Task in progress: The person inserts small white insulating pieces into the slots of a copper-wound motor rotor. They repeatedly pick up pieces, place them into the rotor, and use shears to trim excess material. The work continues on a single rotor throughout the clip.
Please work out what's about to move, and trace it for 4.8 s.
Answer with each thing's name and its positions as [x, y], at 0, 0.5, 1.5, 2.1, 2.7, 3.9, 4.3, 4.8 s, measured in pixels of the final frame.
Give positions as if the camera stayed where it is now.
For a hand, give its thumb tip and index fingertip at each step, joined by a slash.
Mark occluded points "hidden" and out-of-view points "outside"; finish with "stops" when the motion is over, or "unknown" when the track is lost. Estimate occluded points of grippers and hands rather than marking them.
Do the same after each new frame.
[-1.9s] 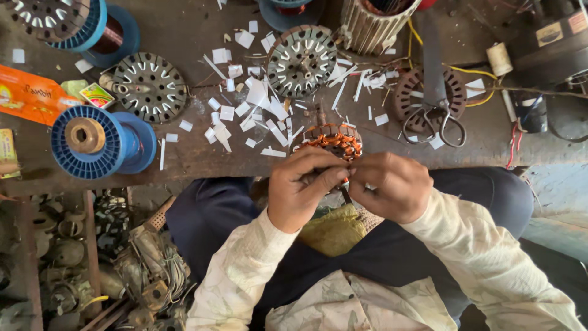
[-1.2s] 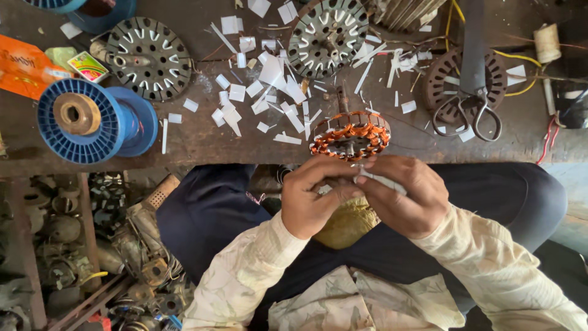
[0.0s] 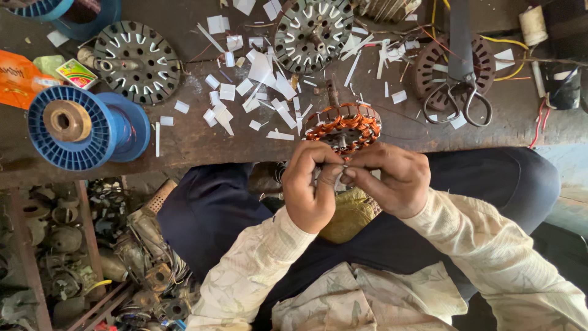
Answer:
copper-wound motor rotor: [342, 129] [342, 129] [342, 129] [346, 126] [354, 128] [358, 132] stops
small folded white insulating piece: [345, 166] hidden hidden [381, 122] [363, 133] [366, 143] [365, 144] [365, 139]
left hand: [337, 163]/[333, 162] [350, 163]/[342, 145] [339, 155]/[339, 155] [345, 123]/[330, 112] [342, 142]/[349, 130] [348, 146]/[354, 139] stops
right hand: [349, 171]/[355, 163] [360, 159]/[360, 150] [354, 166]/[360, 157] [389, 117]/[398, 115] [370, 137]/[367, 135] [377, 148]/[375, 147] [374, 150]/[373, 149] [376, 143]/[374, 140]

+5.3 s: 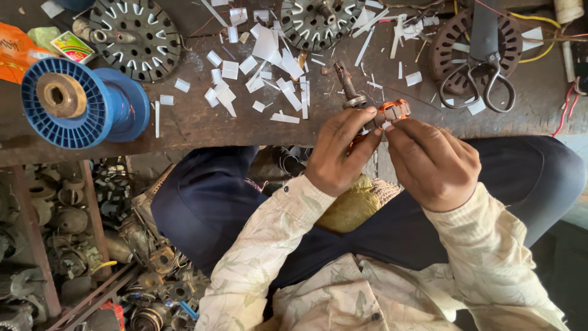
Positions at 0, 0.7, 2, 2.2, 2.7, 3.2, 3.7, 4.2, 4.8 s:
copper-wound motor rotor: [375, 118] [370, 119] [370, 118] [371, 116] [339, 122] [320, 118] [328, 131] [328, 130] [334, 129]
small folded white insulating piece: [386, 125] [384, 127] [383, 128] [420, 126] [370, 134] [389, 136] hidden hidden hidden
left hand: [375, 136]/[375, 129] [372, 136]/[370, 132] [368, 130]/[366, 129] [362, 122]/[363, 123] [340, 140]/[319, 106] [315, 128]/[306, 92] [337, 138]/[331, 108] [335, 140]/[335, 109] [335, 133]/[329, 125]
right hand: [394, 134]/[392, 125] [387, 132]/[395, 123] [399, 124]/[401, 127] [424, 122]/[432, 120] [379, 136]/[385, 129] [396, 137]/[411, 133] [365, 133]/[354, 119] [367, 133]/[357, 124] [364, 136]/[352, 123]

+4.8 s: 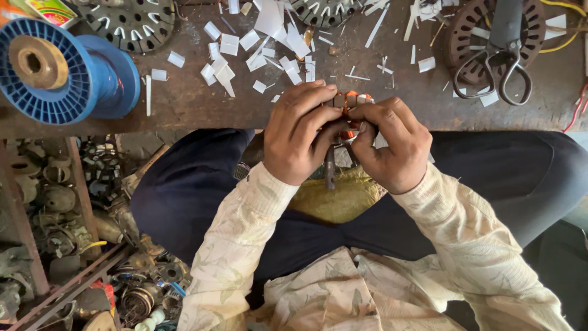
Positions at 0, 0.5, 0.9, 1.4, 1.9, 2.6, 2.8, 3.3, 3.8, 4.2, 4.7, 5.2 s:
copper-wound motor rotor: [338, 115] [340, 115] [345, 124] [346, 125] [347, 126] [347, 127] [348, 127] [351, 125] [350, 125] [351, 128] [345, 133] [347, 131]
small folded white insulating piece: hidden [397, 120] [355, 137] [354, 137] [356, 143] [357, 143] [355, 141] [360, 137] [358, 131] [357, 135] [357, 134] [357, 129]
left hand: [339, 119]/[334, 110] [337, 126]/[333, 123] [347, 140]/[340, 137] [348, 142]/[339, 140] [350, 142]/[333, 148] [351, 144]/[336, 149] [350, 144]/[338, 146] [355, 140]/[340, 148] [353, 138]/[342, 142] [349, 138]/[342, 145] [343, 147]/[332, 155] [341, 138]/[331, 149]
right hand: [369, 124]/[358, 110] [396, 122]/[395, 111] [362, 141]/[365, 141] [366, 144]/[356, 141] [364, 152]/[358, 147] [366, 150]/[361, 148] [367, 150]/[360, 145] [371, 148]/[363, 140] [363, 140]/[359, 131] [352, 146]/[365, 132] [352, 145]/[373, 136] [353, 143]/[369, 132]

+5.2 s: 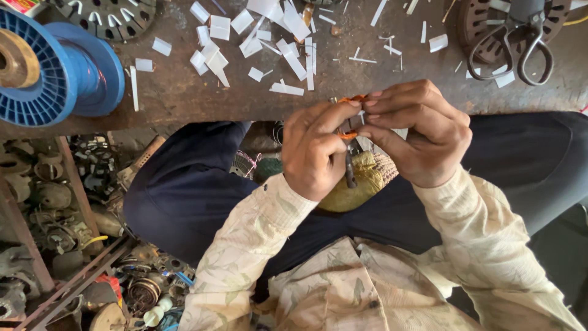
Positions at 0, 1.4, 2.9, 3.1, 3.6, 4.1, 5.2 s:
copper-wound motor rotor: [352, 120] [310, 92] [342, 85] [343, 85] [347, 89] [348, 90] [352, 91]
left hand: [345, 126]/[335, 140] [309, 103]/[268, 87] [371, 117]/[324, 81] [365, 116]/[327, 88] [367, 130]/[333, 94] [371, 136]/[336, 99] [373, 144]/[342, 96]
right hand: [358, 131]/[376, 120] [367, 107]/[393, 81] [393, 66]/[396, 56] [406, 77]/[406, 60] [361, 119]/[369, 85] [365, 121]/[370, 95] [367, 119]/[371, 101]

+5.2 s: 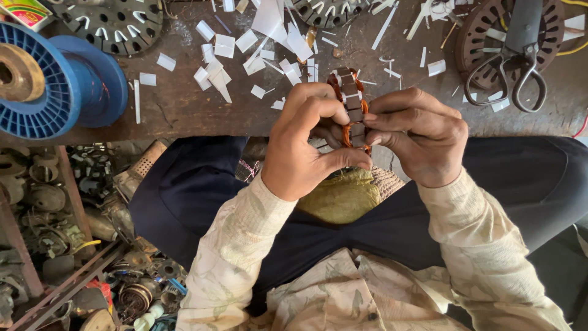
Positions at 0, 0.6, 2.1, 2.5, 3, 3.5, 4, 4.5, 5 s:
copper-wound motor rotor: [352, 110] [352, 111] [356, 121] [373, 107] [376, 97] [378, 95] [375, 97] [368, 98] [368, 98]
large metal shears: [519, 48] [519, 48] [519, 48] [519, 48] [519, 48] [519, 48] [519, 48] [519, 48] [525, 35]
left hand: [371, 163]/[342, 116] [367, 165]/[347, 113] [347, 123]/[334, 116] [382, 123]/[370, 107] [368, 99]/[367, 93] [360, 104]/[368, 100] [366, 103]/[371, 99] [334, 80]/[320, 69] [258, 78]/[249, 66]
right hand: [366, 137]/[370, 121] [362, 134]/[369, 117] [372, 122]/[373, 109] [394, 86]/[391, 77] [420, 69]/[427, 57] [386, 109]/[399, 100] [395, 107]/[396, 102] [493, 61]/[500, 44] [501, 63]/[562, 26]

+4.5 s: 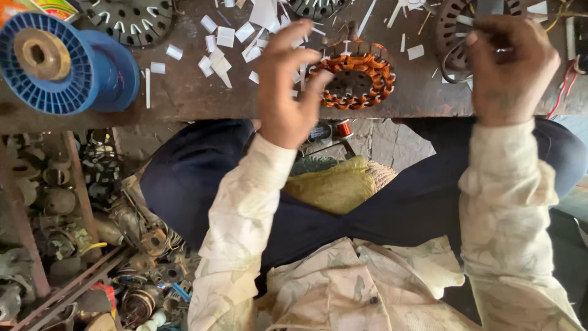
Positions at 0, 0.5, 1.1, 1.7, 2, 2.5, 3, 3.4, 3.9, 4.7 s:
large metal shears: [490, 11] [494, 23] [520, 115] [502, 99] [495, 102] [327, 153] [294, 144] [297, 142] stops
tapered white insulation sheet scrap: [290, 33] [290, 33] [290, 33] [274, 46] [267, 52] [256, 62] [298, 90] [301, 90] [300, 77] [300, 77]
left hand: [324, 68]/[311, 56] [257, 73]/[249, 61] [271, 9]/outside [304, 35]/[315, 13] [293, 37]/[294, 31] [247, 69]/[247, 51] [285, 102]/[282, 90] [287, 103]/[285, 91] [278, 97]/[278, 89] [286, 99]/[283, 89]
right hand: [471, 50]/[476, 33] [483, 56]/[534, 19] [502, 123]/[547, 94] [480, 134]/[501, 114] [473, 137]/[495, 118] [350, 198]/[333, 160] [306, 182]/[304, 153] [310, 178]/[307, 153] stops

